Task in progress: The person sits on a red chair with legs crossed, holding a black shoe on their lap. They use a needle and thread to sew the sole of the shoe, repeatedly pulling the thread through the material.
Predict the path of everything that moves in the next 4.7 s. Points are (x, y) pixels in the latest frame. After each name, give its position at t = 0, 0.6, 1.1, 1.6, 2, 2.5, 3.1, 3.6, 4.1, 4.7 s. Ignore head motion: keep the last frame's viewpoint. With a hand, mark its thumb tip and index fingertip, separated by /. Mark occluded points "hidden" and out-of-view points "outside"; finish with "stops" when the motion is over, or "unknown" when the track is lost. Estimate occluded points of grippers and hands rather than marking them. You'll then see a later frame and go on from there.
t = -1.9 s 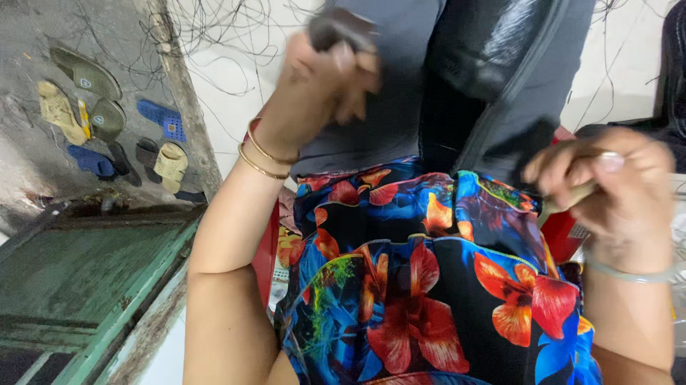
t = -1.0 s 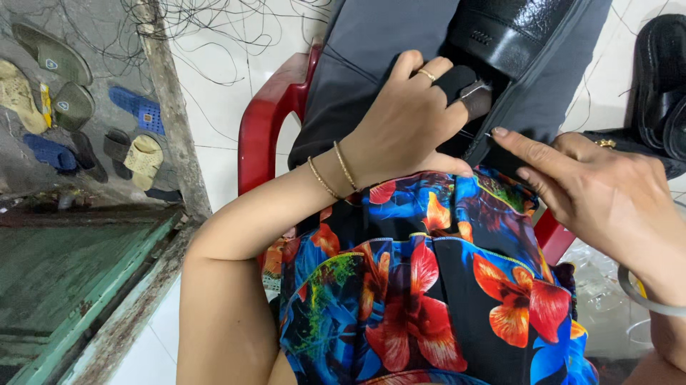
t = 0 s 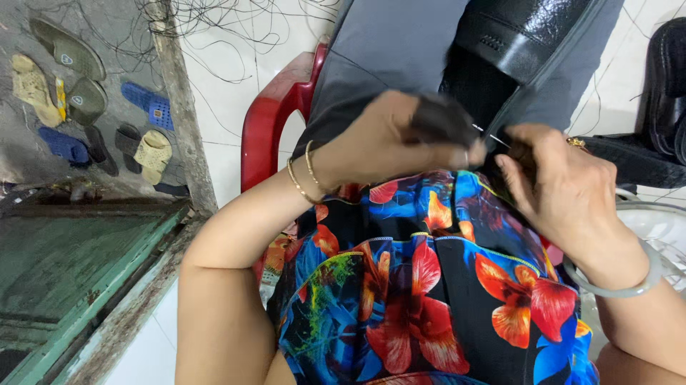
wooden-handled stitching awl: (517, 151) (543, 171) (565, 188) (580, 165) (575, 163) (550, 158) (535, 149) (514, 175) (535, 170) (562, 162)
black sewing thread: (370, 73) (471, 135) (475, 136) (479, 136) (503, 147) (466, 115) (469, 115) (468, 104) (505, 151) (513, 154)
left hand: (468, 163)/(482, 154) (453, 131)/(429, 127) (481, 138)/(438, 135) (465, 124)/(437, 123) (478, 130)/(449, 125) (448, 83)/(429, 105) (449, 86)/(427, 103) (469, 190)/(452, 182) (469, 138)/(435, 130) (435, 60)/(450, 78)
right hand: (504, 158)/(518, 135) (565, 189)/(533, 143) (581, 224)/(564, 170) (551, 166)/(550, 156) (546, 167)/(549, 148) (533, 160)/(521, 145) (533, 124)/(537, 139) (528, 175)/(490, 141) (578, 136)/(579, 119) (520, 165)/(539, 176)

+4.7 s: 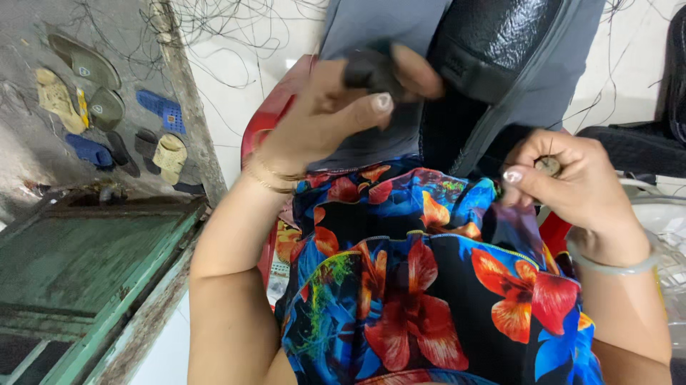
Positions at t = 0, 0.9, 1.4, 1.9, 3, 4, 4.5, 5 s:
black slide sandal: (475, 75) (475, 75) (475, 75) (482, 63) (483, 62) (490, 59) stops
wooden-handled stitching awl: (547, 167) (572, 151) (513, 148) (508, 141) hidden (534, 164) outside (620, 137)
black sewing thread: (499, 158) (510, 166) (444, 135) hidden hidden (455, 97) (469, 130) hidden
left hand: (395, 93)/(419, 101) (467, 164)/(446, 156) (446, 144)/(433, 92) (460, 176)/(416, 125) (454, 153)/(427, 148) (436, 132)/(413, 120) (437, 141)/(408, 126) (329, 39)/(361, 71)
right hand: (505, 170)/(524, 180) (546, 158)/(552, 143) (523, 163)/(497, 124) (502, 160)/(501, 136) (534, 169)/(506, 119) (532, 148)/(515, 151) (651, 123)/(659, 104) (576, 132)/(583, 147)

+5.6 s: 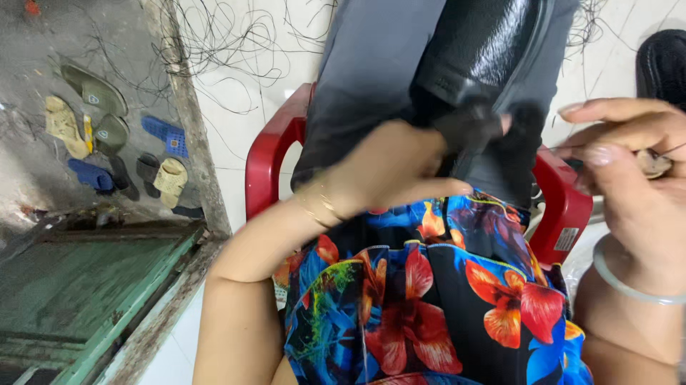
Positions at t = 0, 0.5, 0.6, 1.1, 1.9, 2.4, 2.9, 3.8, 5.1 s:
black slide sandal: (466, 86) (466, 86) (466, 86) (466, 81) (470, 76) (472, 76) (474, 63) (471, 90) (463, 85)
wooden-handled stitching awl: (647, 163) (506, 155) (507, 158) (502, 159) (498, 159) (495, 159) (492, 157) (489, 154) (480, 155)
black sewing thread: hidden (434, 138) (456, 155) (573, 242) hidden hidden hidden hidden (446, 153)
left hand: (461, 186)/(441, 154) (346, 110)/(329, 110) (448, 174)/(445, 168) (471, 177)/(446, 152) (467, 169)/(428, 134) (458, 191)/(409, 171) (435, 172)/(430, 172) (443, 152)/(450, 141) (439, 143)/(444, 126)
right hand: (588, 141)/(591, 167) (514, 177)/(493, 134) (514, 178)/(492, 138) (519, 177)/(490, 141) (501, 161)/(470, 115) (474, 182)/(477, 162) (490, 182)/(503, 166) (488, 155)/(486, 126) (483, 159)/(478, 130)

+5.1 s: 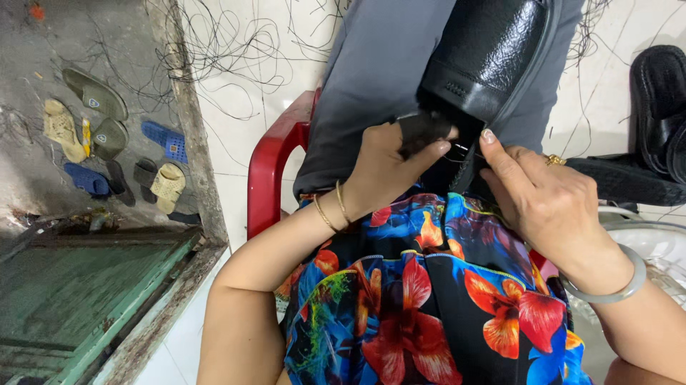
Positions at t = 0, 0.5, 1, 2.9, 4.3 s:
wooden-handled stitching awl: (488, 160) (519, 185) (551, 211) hidden (525, 163)
black sewing thread: (454, 158) (463, 147) hidden hidden hidden
left hand: (448, 148)/(453, 131) (459, 161)/(442, 151) (464, 137)/(427, 147) (447, 161)/(455, 127) (434, 154)/(427, 153)
right hand: (491, 165)/(487, 136) (562, 191)/(508, 148) (545, 214)/(525, 187) (644, 129)/(646, 108) (503, 145)/(508, 168)

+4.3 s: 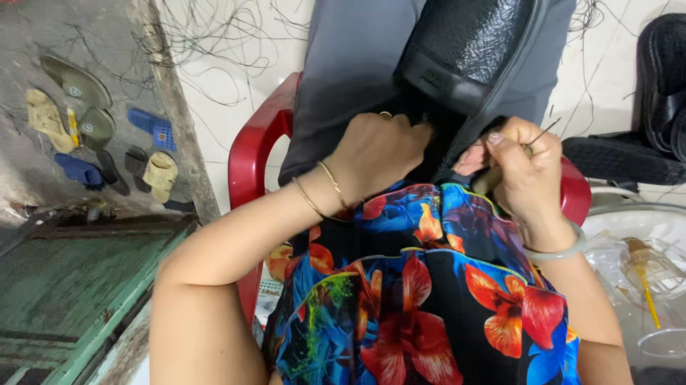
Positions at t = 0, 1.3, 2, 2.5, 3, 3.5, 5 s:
black slide sandal: (459, 83) (456, 81) (448, 86) (450, 83) (462, 81) (468, 85) (475, 89)
wooden-handled stitching awl: (514, 155) (489, 148) (496, 148) (490, 148) (534, 152) (580, 156) (537, 191)
black sewing thread: hidden hidden hidden hidden (449, 130) (457, 134) (457, 142)
left hand: (419, 145)/(412, 144) (453, 186)/(417, 126) (417, 146)/(433, 131) (435, 140)/(423, 126) (432, 162)/(400, 142) (447, 169)/(433, 118) (428, 180)/(420, 181)
right hand: (491, 135)/(496, 161) (490, 157)/(482, 130) (485, 153)/(494, 123) (480, 149)/(481, 113) (528, 177)/(497, 124) (569, 175)/(569, 121) (544, 172)/(528, 181)

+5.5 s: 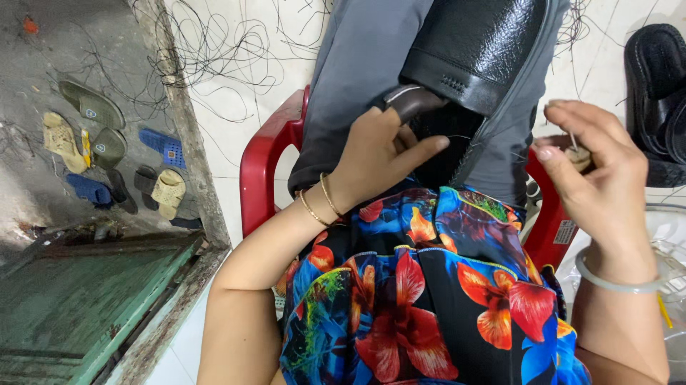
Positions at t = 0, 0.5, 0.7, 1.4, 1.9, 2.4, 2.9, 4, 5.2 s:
black slide sandal: (463, 88) (461, 86) (461, 86) (461, 86) (465, 49) (455, 74) (462, 83) (459, 81) (435, 93)
wooden-handled stitching awl: (577, 156) (561, 138) (563, 160) (521, 147) outside (516, 37) (525, 117) (544, 146) (484, 150)
left hand: (448, 146)/(440, 122) (356, 72)/(322, 102) (360, 72)/(365, 80) outside/(408, 31) (472, 180)/(429, 143) (447, 180)/(419, 175) (438, 170)/(424, 159) (417, 220)/(397, 197) (438, 154)/(417, 168)
right hand: (536, 147)/(546, 114) (536, 126)/(540, 113) (520, 141)/(533, 117) (484, 132)/(490, 149) outside (493, 42)/outside (483, 124)/(522, 106) (542, 172)/(529, 127) (486, 164)/(471, 141)

